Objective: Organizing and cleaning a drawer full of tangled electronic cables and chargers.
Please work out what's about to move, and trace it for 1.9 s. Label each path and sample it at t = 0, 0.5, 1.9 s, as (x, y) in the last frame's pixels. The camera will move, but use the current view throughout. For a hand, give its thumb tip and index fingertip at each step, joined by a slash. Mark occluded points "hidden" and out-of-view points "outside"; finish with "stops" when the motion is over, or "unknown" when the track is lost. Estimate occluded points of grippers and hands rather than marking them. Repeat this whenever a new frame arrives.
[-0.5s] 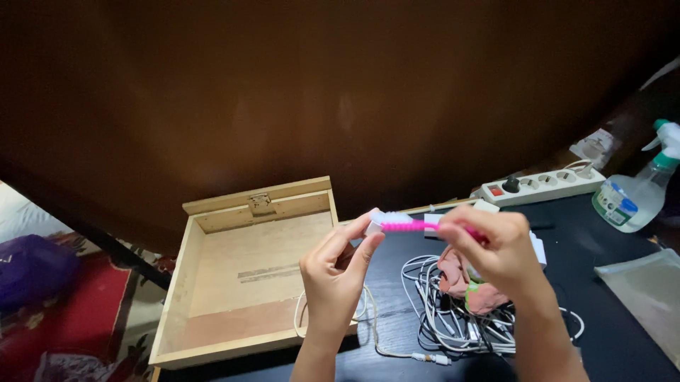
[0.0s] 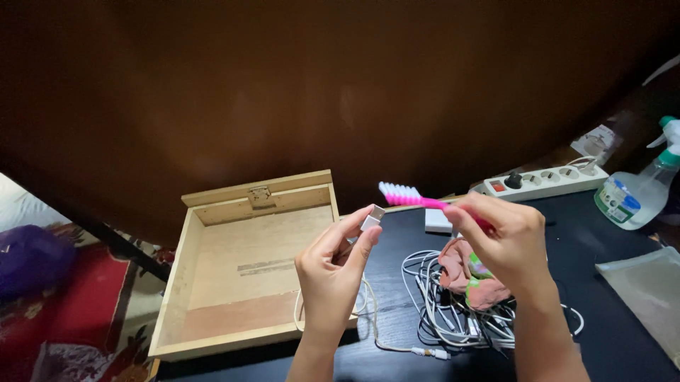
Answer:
pink toothbrush: (433, 204) (438, 197) (417, 213)
left hand: (376, 231)/(368, 210) (373, 233)/(367, 214) (355, 226)/(372, 206)
right hand: (443, 219)/(445, 218) (458, 208)/(454, 215) (429, 221)/(433, 223)

